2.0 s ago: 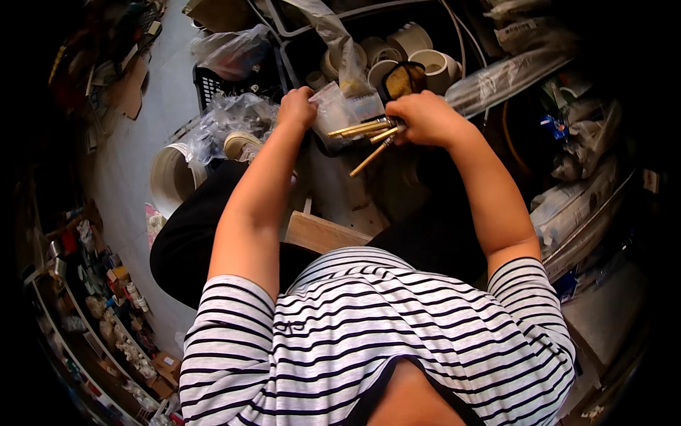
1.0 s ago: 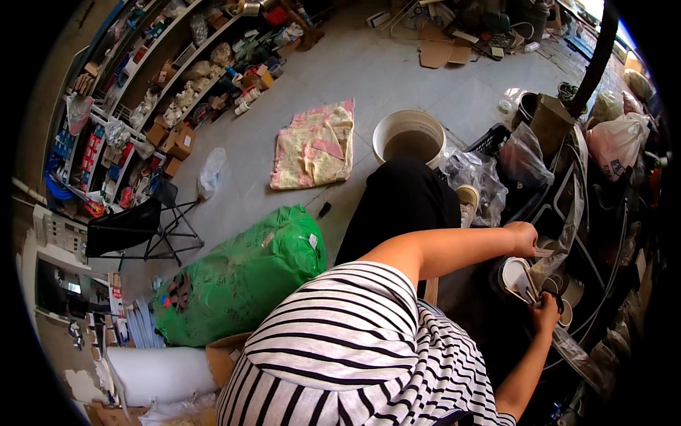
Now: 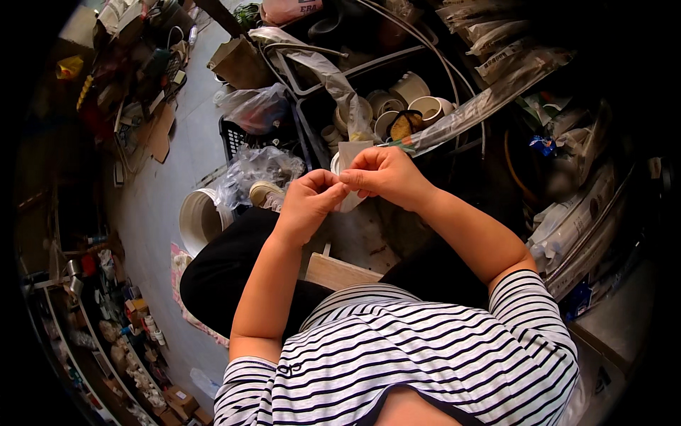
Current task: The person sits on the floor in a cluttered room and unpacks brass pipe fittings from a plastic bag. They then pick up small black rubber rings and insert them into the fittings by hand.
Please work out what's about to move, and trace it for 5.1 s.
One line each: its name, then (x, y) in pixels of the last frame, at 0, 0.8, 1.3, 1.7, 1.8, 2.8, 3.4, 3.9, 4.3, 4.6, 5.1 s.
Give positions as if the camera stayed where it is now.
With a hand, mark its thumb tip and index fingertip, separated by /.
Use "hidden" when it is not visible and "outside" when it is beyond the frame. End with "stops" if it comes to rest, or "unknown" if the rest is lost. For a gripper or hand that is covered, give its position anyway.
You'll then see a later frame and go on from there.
small clear zip bag: (353, 160) (353, 173) (336, 199) (352, 186) (354, 190) (353, 176) (336, 176) (336, 184) (344, 198) (337, 186) (330, 181)
left hand: (345, 185)/(342, 188) (340, 188)/(343, 186) (343, 208)/(349, 205) (341, 202)/(345, 190) (343, 206)/(349, 196) (333, 181)/(343, 174) (338, 182)/(342, 173) (338, 196)/(338, 190) (351, 209)/(350, 196) (338, 199)/(340, 190) (320, 179)/(325, 172)
right hand: (345, 176)/(349, 178) (356, 181)/(361, 183) (343, 218)/(348, 215) (337, 219)/(342, 215) (338, 220)/(343, 216) (372, 124)/(371, 121) (351, 155)/(342, 163) (348, 177)/(334, 180) (351, 191)/(340, 192) (350, 182)/(340, 185) (349, 173)/(342, 169)

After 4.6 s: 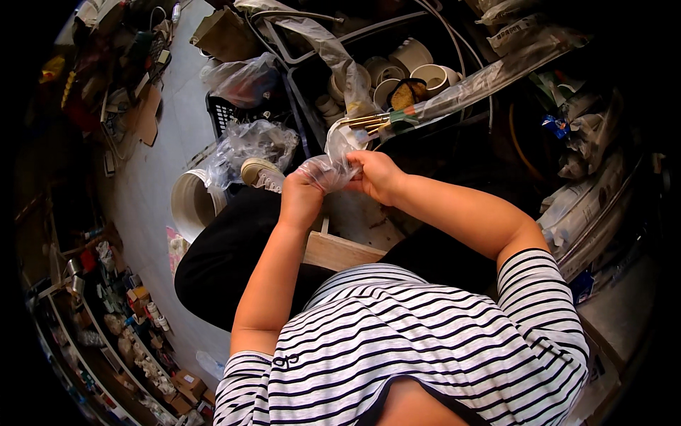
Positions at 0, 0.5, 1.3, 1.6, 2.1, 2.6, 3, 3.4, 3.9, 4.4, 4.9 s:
bunch of brass pipe fittings: (368, 122) (368, 122) (368, 122) (368, 122) (368, 122) (368, 122) (368, 122) (362, 136) (417, 81) outside outside
small clear zip bag: (335, 163) (328, 159) (335, 153) (338, 151) (334, 149) (318, 158) (311, 161) (306, 130) (356, 126) (361, 113) (361, 113)
handful of small black rubber rings: hidden hidden (318, 164) (321, 183) (297, 187) hidden hidden hidden hidden (315, 128) (325, 95)
left hand: (336, 177)/(338, 167) (316, 157)/(322, 148) (307, 181)/(324, 150) (301, 192)/(331, 160) (274, 164)/(299, 175) (288, 160)/(288, 168) (306, 149)/(299, 163) (309, 134)/(298, 144) (364, 154)/(350, 151) (294, 100)/(327, 101) (325, 78)/(336, 64)
right hand: (348, 156)/(337, 160) (347, 147)/(340, 143) (357, 132)/(350, 127) (360, 128)/(347, 124) (364, 124)/(349, 120) (356, 109)/(355, 106) (382, 141)/(357, 111) (384, 128)/(370, 115) (386, 86)/(399, 74) (383, 94)/(398, 72) (405, 89)/(396, 64)

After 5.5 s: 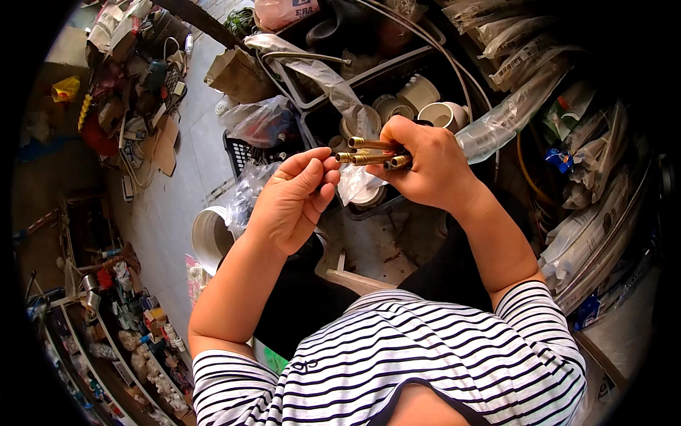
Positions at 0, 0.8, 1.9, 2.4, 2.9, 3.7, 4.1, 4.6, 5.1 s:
bunch of brass pipe fittings: (372, 153) (379, 156) (365, 172) (367, 177) (323, 174) (360, 161) (371, 162) (366, 166) (368, 169)
small black rubber ring: (333, 155) (333, 164) (326, 170) (332, 173) (337, 169) (326, 162) (322, 161) (321, 165) (322, 169)
left hand: (311, 157)/(324, 150) (325, 166)/(330, 161) (322, 175)/(326, 166) (335, 182)/(329, 171) (341, 177)/(335, 166) (330, 173)/(321, 162) (325, 174)/(319, 164) (312, 173)/(314, 167) (314, 172)/(316, 167)
right hand: (371, 167)/(392, 147) (370, 171)/(391, 150) (372, 175)/(385, 163) (372, 178)/(384, 162) (352, 175)/(338, 151) (342, 171)/(333, 156) (340, 170)/(335, 159) (337, 173)/(331, 161) (337, 177)/(327, 166)

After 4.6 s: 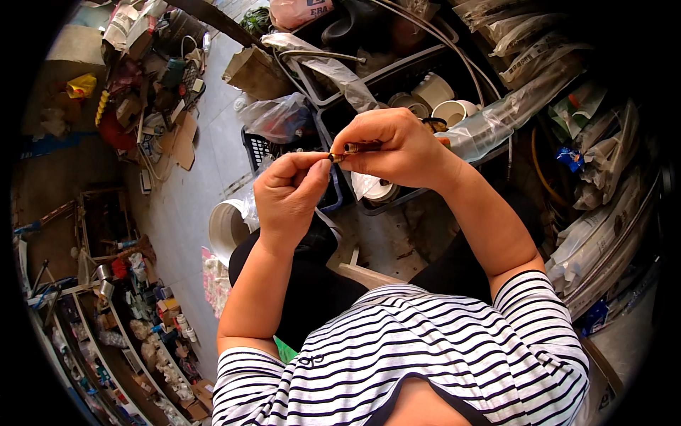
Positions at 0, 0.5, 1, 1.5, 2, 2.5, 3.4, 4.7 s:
bunch of brass pipe fittings: (354, 149) (354, 153) (348, 149) (348, 143) (350, 127) (354, 115) (362, 144) (350, 170)
small black rubber ring: (331, 158) (333, 161) (333, 157) (332, 149) (337, 131) (342, 120) (347, 152) (335, 173)
left hand: (323, 165)/(325, 159) (325, 164)/(327, 159) (325, 161)/(321, 159) (325, 156)/(320, 155) (335, 138)/(328, 141) (342, 132)/(338, 129) (337, 160)/(344, 143) (327, 183)/(327, 169)
right hand: (346, 165)/(341, 153) (345, 168)/(337, 158) (343, 160)/(337, 151) (342, 150)/(336, 142) (347, 134)/(344, 126) (355, 125)/(355, 118) (357, 162)/(382, 134) (347, 181)/(361, 157)

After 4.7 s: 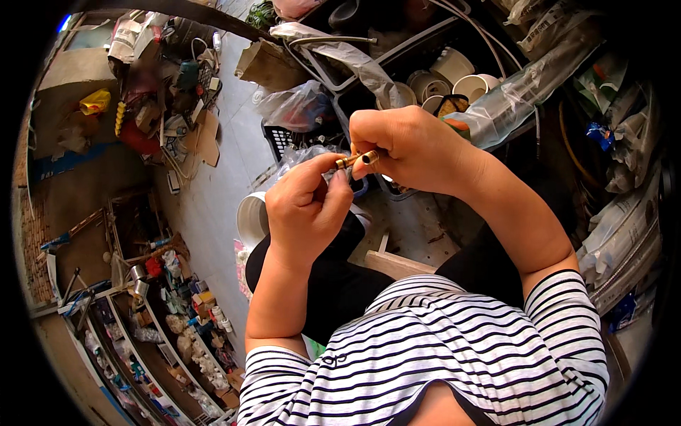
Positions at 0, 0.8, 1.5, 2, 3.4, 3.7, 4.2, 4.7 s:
bunch of brass pipe fittings: (360, 160) (351, 163) (351, 175) (356, 180) (367, 176) (367, 167) (439, 55) (435, 54)
small black rubber ring: (345, 163) (338, 160) (343, 171) (346, 176) (349, 178) (348, 171) (420, 52) (422, 52)
left hand: (338, 174)/(336, 160) (332, 167)/(336, 161) (335, 165)/(331, 176) (335, 170)/(342, 184) (354, 191)/(352, 162) (351, 182)/(348, 157) (419, 78)/(420, 53) (393, 48)/(416, 48)
right hand: (357, 171)/(370, 145) (356, 158)/(366, 151) (359, 169)/(358, 166) (363, 175)/(369, 171) (366, 178)/(381, 161) (358, 182)/(384, 155) (437, 59)/(455, 53) (433, 65)/(447, 55)

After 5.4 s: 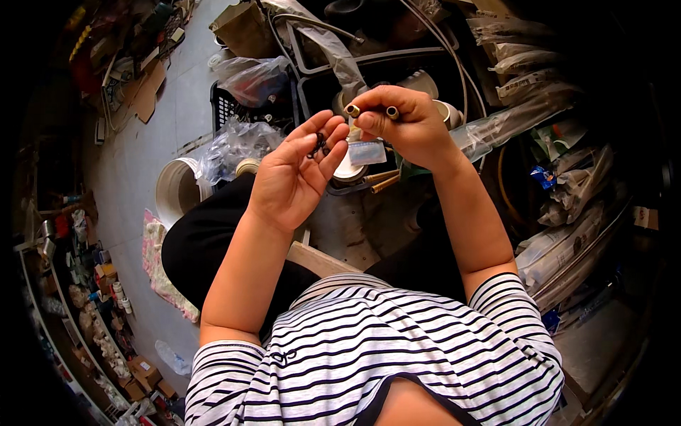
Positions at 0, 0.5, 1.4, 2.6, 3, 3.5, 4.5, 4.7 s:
bunch of brass pipe fittings: (371, 112) (359, 127) (363, 120) (351, 120) (337, 137) (336, 131) (327, 127) (329, 119)
handful of small black rubber rings: (318, 145) (314, 127) hidden hidden hidden hidden hidden hidden
left hand: (308, 135)/(326, 116) (297, 115)/(316, 96) (326, 128)/(333, 121) (320, 132)/(322, 127) (323, 137)/(323, 127) (318, 136)/(320, 127) (319, 135)/(322, 134) (321, 128)/(325, 127)
right hand: (358, 122)/(349, 109) (342, 133)/(343, 121) (343, 126)/(345, 117) (353, 129)/(341, 125) (342, 143)/(330, 123) (339, 135)/(329, 125) (331, 130)/(328, 122) (333, 124)/(329, 116)

